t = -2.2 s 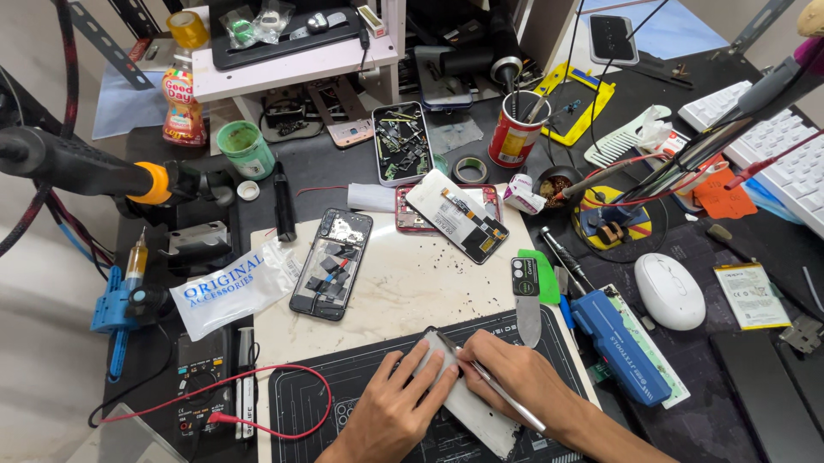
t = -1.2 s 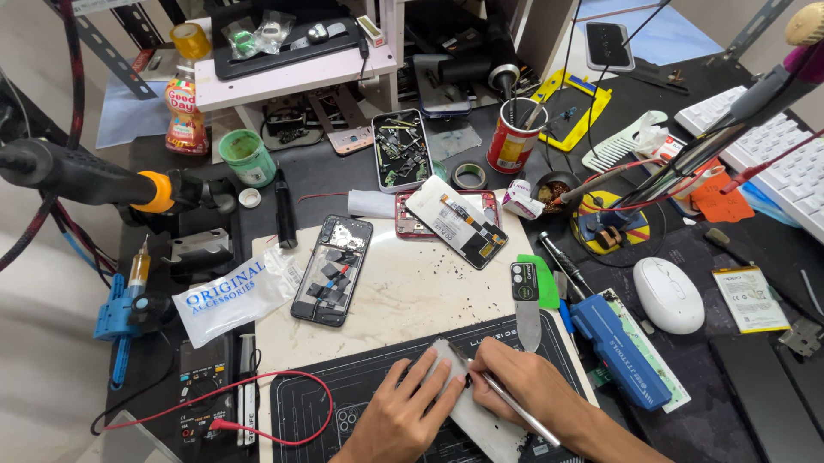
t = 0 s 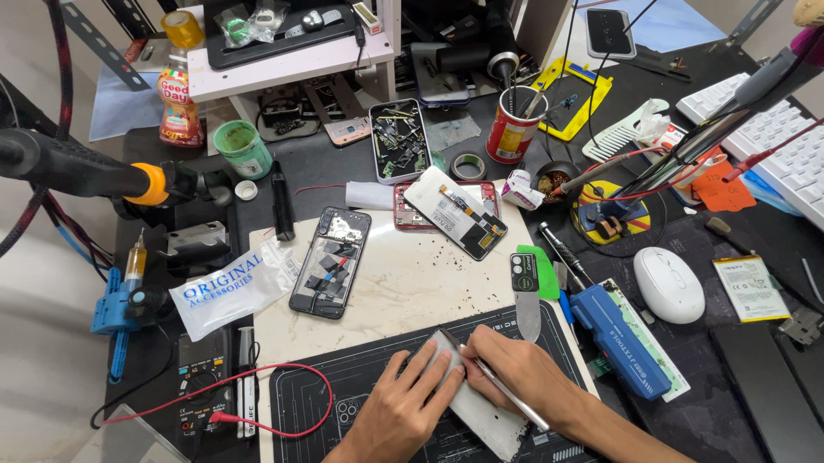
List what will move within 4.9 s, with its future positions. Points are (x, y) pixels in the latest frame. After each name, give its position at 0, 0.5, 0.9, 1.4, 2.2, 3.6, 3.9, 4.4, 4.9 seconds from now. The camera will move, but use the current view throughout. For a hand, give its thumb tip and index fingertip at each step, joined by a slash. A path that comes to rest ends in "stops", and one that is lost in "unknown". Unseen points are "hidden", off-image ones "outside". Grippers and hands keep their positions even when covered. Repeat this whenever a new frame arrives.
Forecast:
right hand: (466, 371)/(476, 356) (469, 374)/(475, 354) (466, 368)/(473, 352) (478, 378)/(490, 366) (474, 378)/(483, 362) (465, 371)/(471, 356) (465, 369)/(473, 355) (476, 381)/(484, 367) (468, 376)/(474, 359)

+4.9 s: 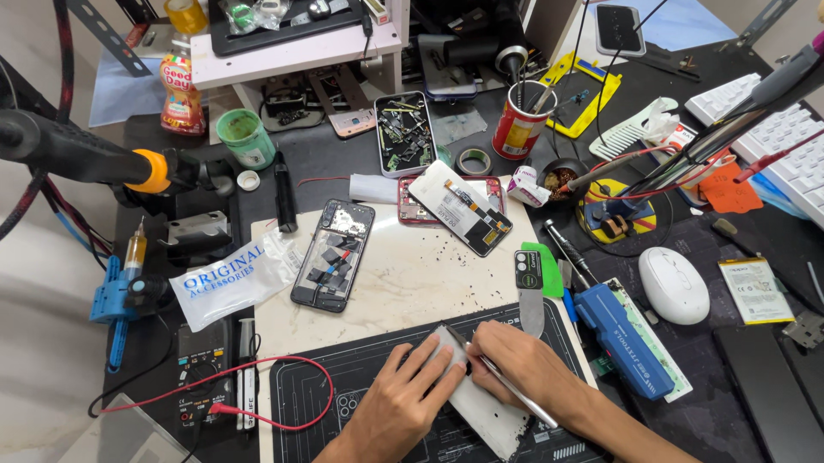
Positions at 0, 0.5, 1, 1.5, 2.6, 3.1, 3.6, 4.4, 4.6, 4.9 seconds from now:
silver craft knife: (505, 381) (501, 377) (506, 370) (502, 321) (496, 342) (494, 345) (483, 354) (477, 353) (476, 352) (475, 346)
left hand: (440, 392)/(454, 363) (436, 389)/(455, 365) (432, 388)/(453, 364) (442, 396)/(463, 370) (448, 402)/(467, 380) (449, 403)/(468, 381) (442, 403)/(459, 376) (441, 393)/(460, 372) stops
right hand: (472, 371)/(479, 354) (469, 365)/(474, 346) (471, 359)/(477, 345) (452, 333)/(462, 326) (465, 336)/(472, 328) (467, 340)/(475, 333) (461, 335)/(467, 324) (456, 335)/(462, 326) stops

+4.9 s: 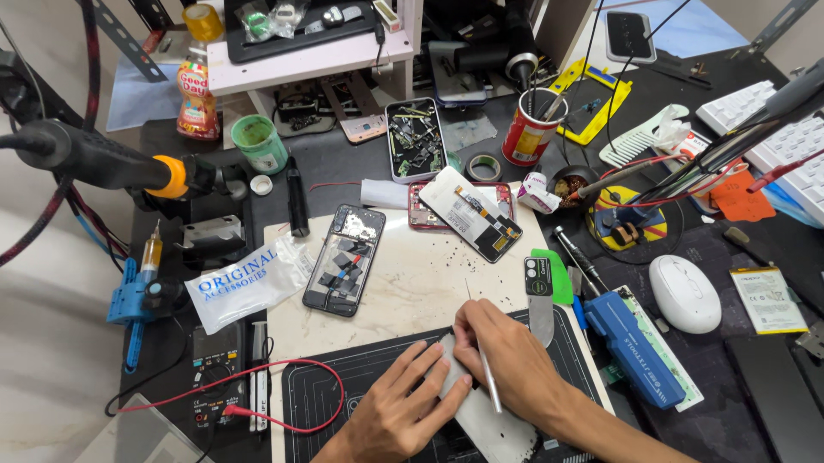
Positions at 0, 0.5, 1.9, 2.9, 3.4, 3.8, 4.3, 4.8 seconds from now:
silver craft knife: (484, 355) (508, 329) (483, 358) (485, 344) (489, 351) (502, 352) (545, 356) (524, 398)
left hand: (449, 403)/(465, 377) (433, 388)/(462, 380) (441, 391)/(464, 381) (444, 401)/(462, 373) (435, 395)/(458, 370) (428, 381)/(452, 363) (437, 398)/(456, 368) (445, 398)/(459, 366)
right hand: (459, 346)/(467, 335) (469, 310)/(477, 332) (458, 346)/(466, 332) (461, 342)/(468, 328) (462, 347)/(468, 332) (473, 350)/(482, 336) (506, 324)/(493, 308) (489, 384)/(494, 370)

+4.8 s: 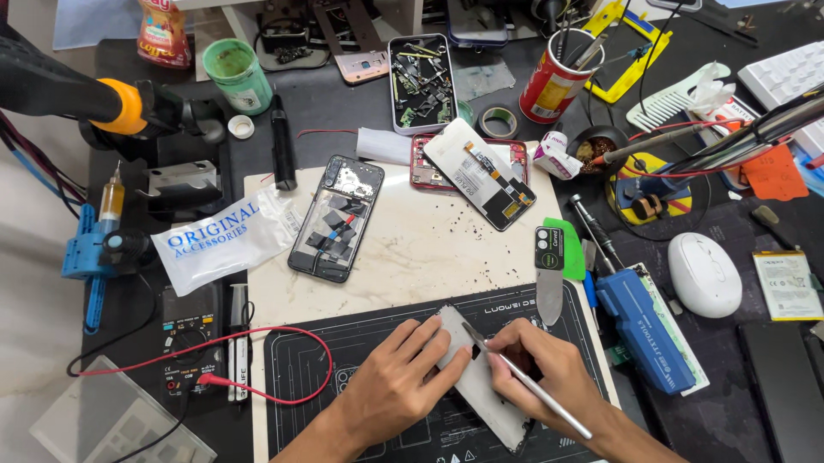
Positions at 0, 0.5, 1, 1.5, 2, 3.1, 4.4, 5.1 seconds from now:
silver craft knife: (528, 381) (516, 380) (519, 384) (519, 384) (510, 380) (521, 384) stops

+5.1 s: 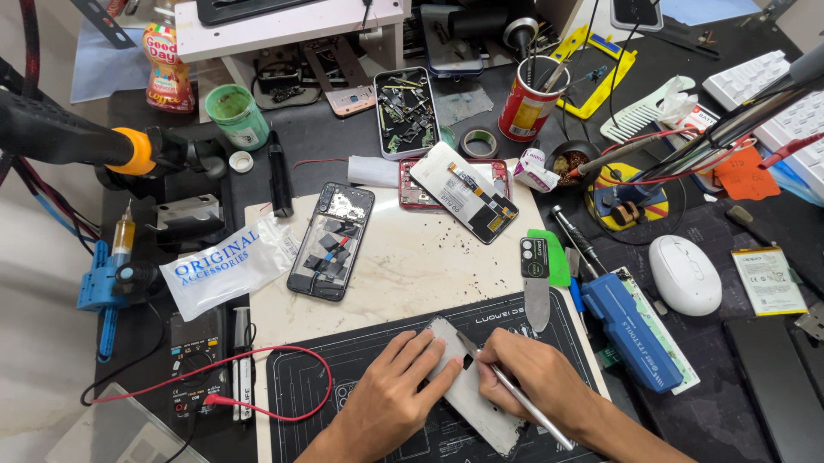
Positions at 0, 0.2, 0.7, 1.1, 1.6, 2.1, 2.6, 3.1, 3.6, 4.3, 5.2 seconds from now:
silver craft knife: (516, 391) (519, 394) (520, 396) (511, 388) (511, 388) (500, 377) (507, 377) (507, 370) (507, 368) (504, 366) (512, 374)
right hand: (484, 374)/(490, 359) (487, 379)/(492, 362) (487, 378)/(495, 365) (479, 373)/(487, 357) (476, 370)/(488, 357) (467, 363)/(479, 348) (471, 362)/(479, 346) (473, 360)/(477, 341) (474, 357)/(479, 340) (469, 354)/(477, 342) (475, 359)/(482, 342)

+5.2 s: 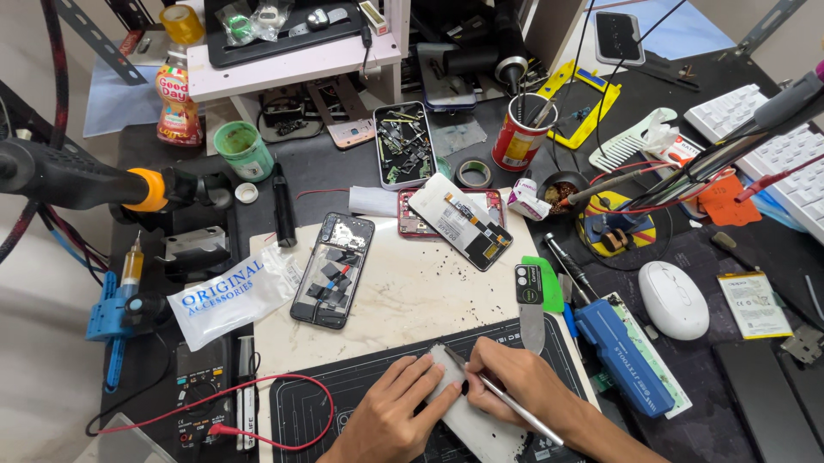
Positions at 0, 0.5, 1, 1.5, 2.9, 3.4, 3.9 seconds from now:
grey phone screen panel: (474, 410) (472, 411) (455, 411) (437, 411) stops
left hand: (436, 405)/(452, 384) (430, 411)/(449, 385) (410, 400)/(437, 384) (405, 399)/(431, 380) (405, 396)/(429, 380) (411, 393)/(430, 381) (415, 396)/(431, 382)

